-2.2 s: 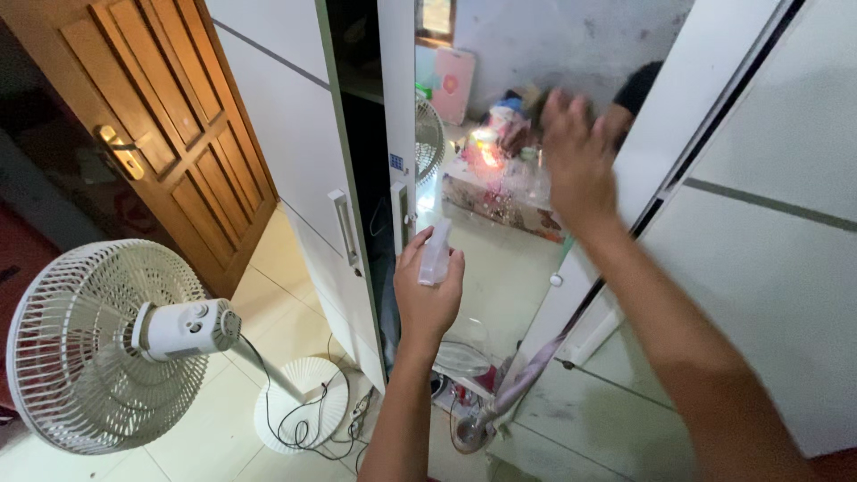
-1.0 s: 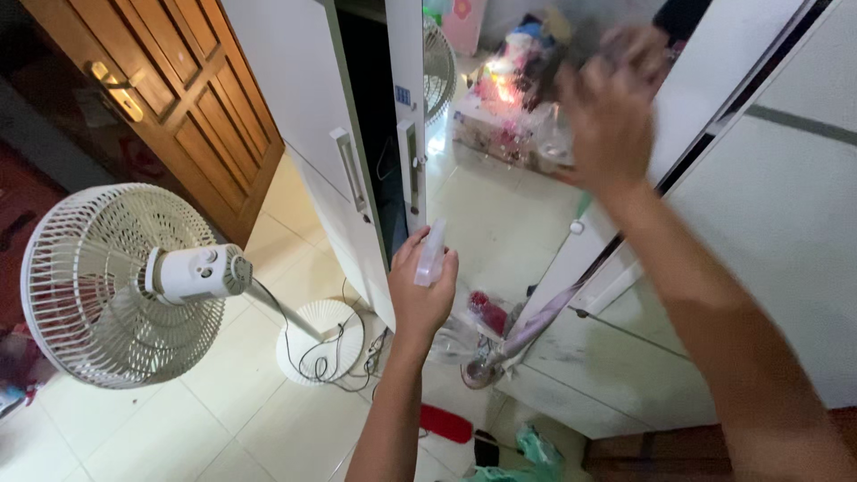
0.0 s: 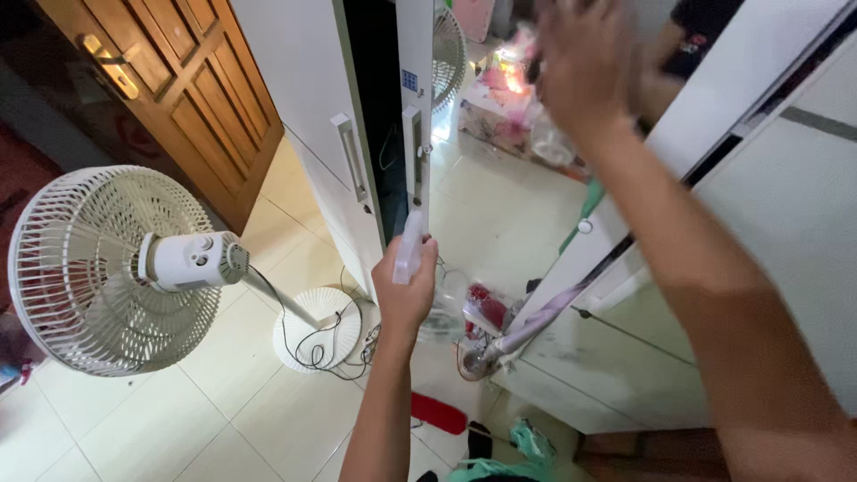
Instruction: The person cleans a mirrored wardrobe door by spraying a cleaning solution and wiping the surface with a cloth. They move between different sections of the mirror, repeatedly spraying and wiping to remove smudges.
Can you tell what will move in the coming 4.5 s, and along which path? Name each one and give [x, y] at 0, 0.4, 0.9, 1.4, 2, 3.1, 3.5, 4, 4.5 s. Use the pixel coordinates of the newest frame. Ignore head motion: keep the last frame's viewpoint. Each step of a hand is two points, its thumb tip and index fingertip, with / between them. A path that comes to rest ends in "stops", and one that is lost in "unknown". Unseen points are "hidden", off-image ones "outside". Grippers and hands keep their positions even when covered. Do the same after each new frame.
clear spray bottle with white trigger: [408, 256] [389, 272] [392, 284] [387, 292] [376, 335] [431, 319] [433, 341] [448, 379] [436, 377]
dark brown cloth: [538, 60] [480, 127] [434, 140] [426, 3] [450, 196] [627, 87] [539, 257] [528, 265] [503, 204]
left hand: [432, 243]/[426, 239] [411, 258]/[406, 254] [413, 271]/[407, 270] [406, 277]/[401, 276] [394, 319]/[388, 318] [453, 307]/[446, 302] [453, 332]/[446, 326] [462, 368]/[459, 365] [449, 363]/[443, 358]
right hand: [540, 73]/[537, 32] [502, 152]/[490, 123] [448, 166]/[444, 143] [452, 22]/outside [460, 212]/[457, 195] [617, 128]/[629, 93] [547, 266]/[536, 253] [529, 278]/[538, 279] [504, 218]/[499, 205]

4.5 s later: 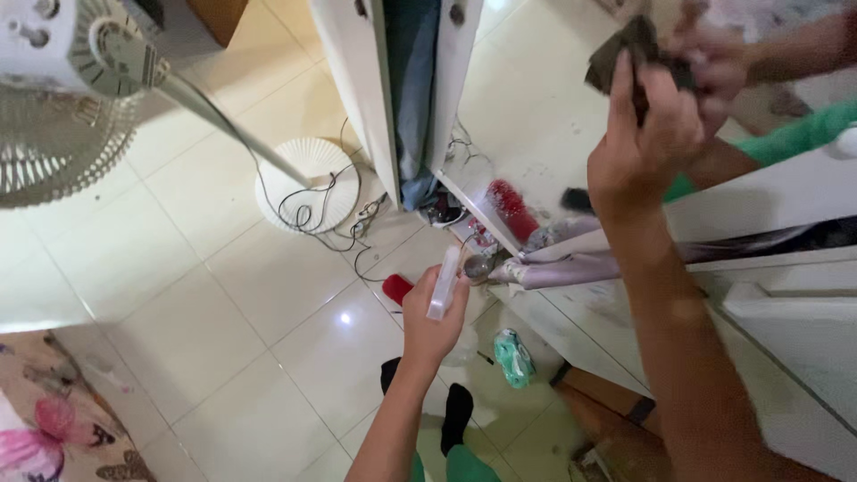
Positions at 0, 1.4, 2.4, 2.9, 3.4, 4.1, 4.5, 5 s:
clear spray bottle with white trigger: [442, 292] [405, 301] [380, 315] [369, 322] [370, 325] [390, 329] stops
dark brown cloth: [632, 60] [493, 41] [446, 148] [444, 148] [442, 162] [483, 153] [492, 222] [526, 222]
left hand: [464, 280]/[457, 271] [422, 289]/[416, 280] [395, 304]/[389, 296] [384, 309]/[379, 303] [386, 311]/[379, 308] [406, 320]/[403, 313] [413, 320]/[408, 311] [415, 319]/[409, 311]
right hand: [620, 88]/[627, 59] [516, 91]/[490, 45] [460, 184]/[450, 154] [457, 172]/[443, 142] [449, 186]/[437, 159] [487, 185]/[474, 152] [499, 245]/[486, 216] [522, 258]/[524, 226]

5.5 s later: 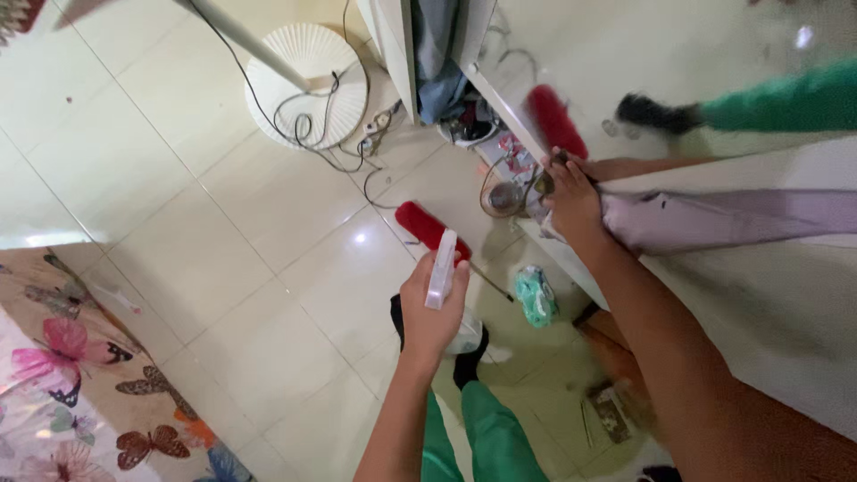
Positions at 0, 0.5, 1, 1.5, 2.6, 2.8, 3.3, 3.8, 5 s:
clear spray bottle with white trigger: [441, 277] [453, 270] [465, 251] [719, 261] outside outside outside hidden outside
dark brown cloth: [554, 163] [545, 97] outside outside outside outside [855, 362] [830, 247] [852, 419]
left hand: [464, 264]/[455, 256] [478, 258]/[469, 250] [501, 241]/[492, 233] [848, 255]/[774, 218] outside outside outside unknown
right hand: [553, 200]/[554, 166] [554, 131]/[541, 87] [723, 46]/outside outside outside outside outside outside outside/[852, 418]

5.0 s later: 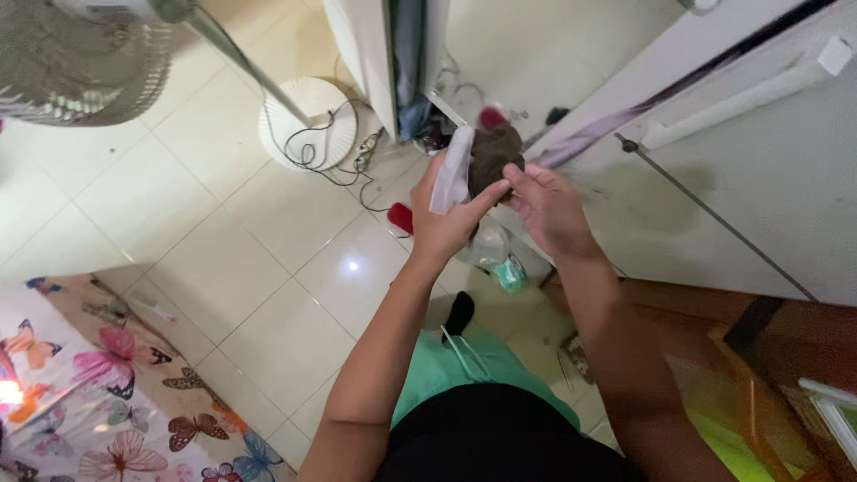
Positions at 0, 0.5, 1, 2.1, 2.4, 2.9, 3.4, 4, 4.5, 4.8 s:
clear spray bottle with white trigger: [451, 178] [502, 213] [431, 229] [450, 280] [453, 277] [454, 279] [464, 260] [457, 251] [510, 10] outside
dark brown cloth: [494, 161] [536, 210] [514, 237] [474, 240] [474, 240] [474, 240] [474, 240] [474, 240] hidden hidden
white tissue: hidden hidden hidden hidden [507, 289] [508, 286] [497, 256] [498, 237] [621, 43] outside
left hand: [503, 186]/[470, 151] [536, 227]/[522, 193] [450, 227]/[442, 217] [457, 281]/[456, 269] [460, 278]/[458, 265] [461, 281]/[459, 267] [477, 267]/[479, 255] [473, 253]/[468, 235] [553, 10]/outside outside
right hand: [514, 166]/[494, 160] [558, 221]/[547, 202] [522, 243]/[513, 244] [493, 289]/[500, 288] [505, 292]/[509, 290] [506, 294]/[509, 288] [510, 265]/[513, 257] [497, 244]/[496, 237] unknown

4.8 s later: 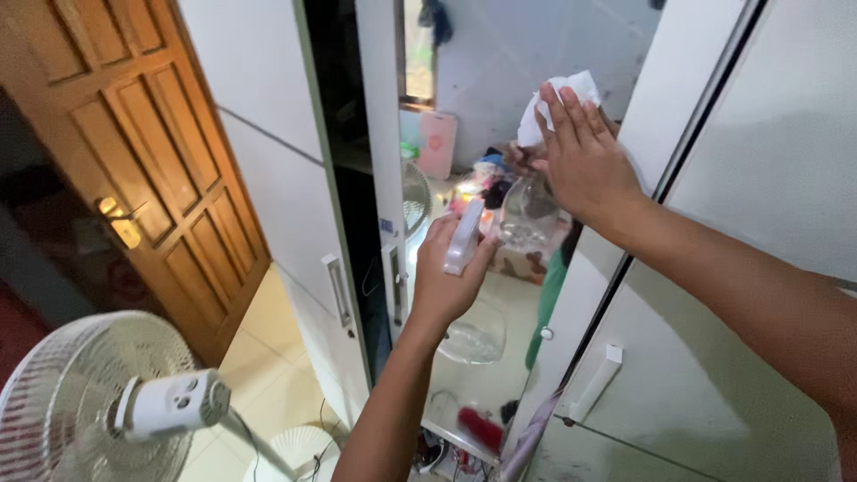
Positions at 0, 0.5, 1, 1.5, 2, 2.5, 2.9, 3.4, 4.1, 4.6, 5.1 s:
clear spray bottle with white trigger: [462, 249] [471, 230] [474, 234] [467, 236] [443, 252] [431, 256] [416, 247] [414, 249] [401, 257] [380, 247] [392, 247]
white tissue: [558, 107] [614, 65] [632, 8] outside [525, 75] [534, 14] outside [445, 82] [452, 51] outside outside
left hand: [495, 239]/[479, 239] [505, 219]/[491, 215] [505, 224]/[488, 213] [497, 225]/[481, 221] [472, 241]/[459, 237] [455, 236]/[446, 230] [441, 227]/[430, 221] [440, 231]/[430, 228] [423, 236]/[416, 230] [402, 225]/[395, 219] [416, 227]/[407, 220]
right hand: [541, 154]/[550, 100] [570, 116]/[610, 42] outside [601, 15]/outside [518, 119]/[512, 89] outside outside [458, 69]/[456, 64] [472, 53]/[459, 48] outside outside

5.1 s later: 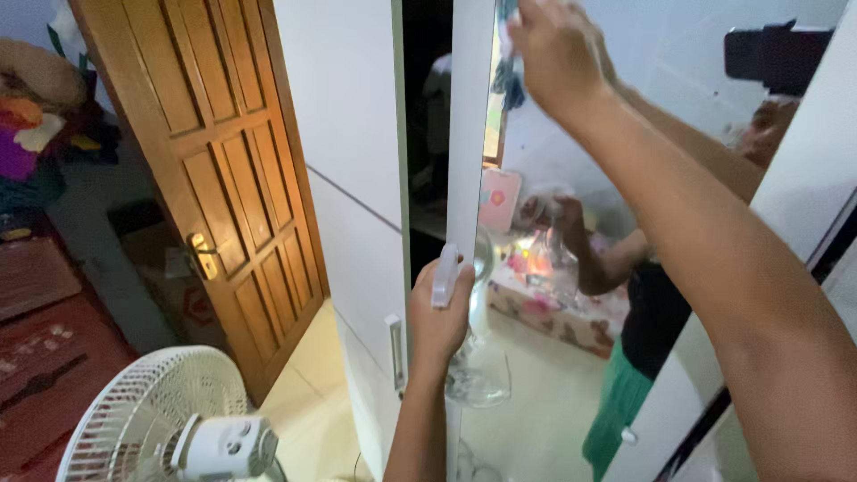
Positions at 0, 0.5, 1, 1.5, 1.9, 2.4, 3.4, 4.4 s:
clear spray bottle with white trigger: [443, 285] [450, 295] [455, 310] [472, 324] [490, 321] [508, 325] [513, 332] [488, 353]
white tissue: [514, 24] [543, 145] [515, 216] [620, 92] [571, 209] [628, 82] [594, 245] [585, 342]
left hand: [467, 267]/[459, 260] [475, 278]/[468, 270] [480, 296]/[472, 288] [497, 312]/[490, 304] [515, 312]/[503, 303] [533, 317]/[525, 309] [540, 321]/[532, 314] [517, 348]/[508, 338]
right hand: [522, 41]/[518, 37] [562, 155]/[559, 140] [521, 221]/[515, 209] [632, 113]/[623, 110] [585, 222]/[584, 213] [647, 103]/[633, 95] [598, 266]/[586, 245] [589, 346]/[588, 337]

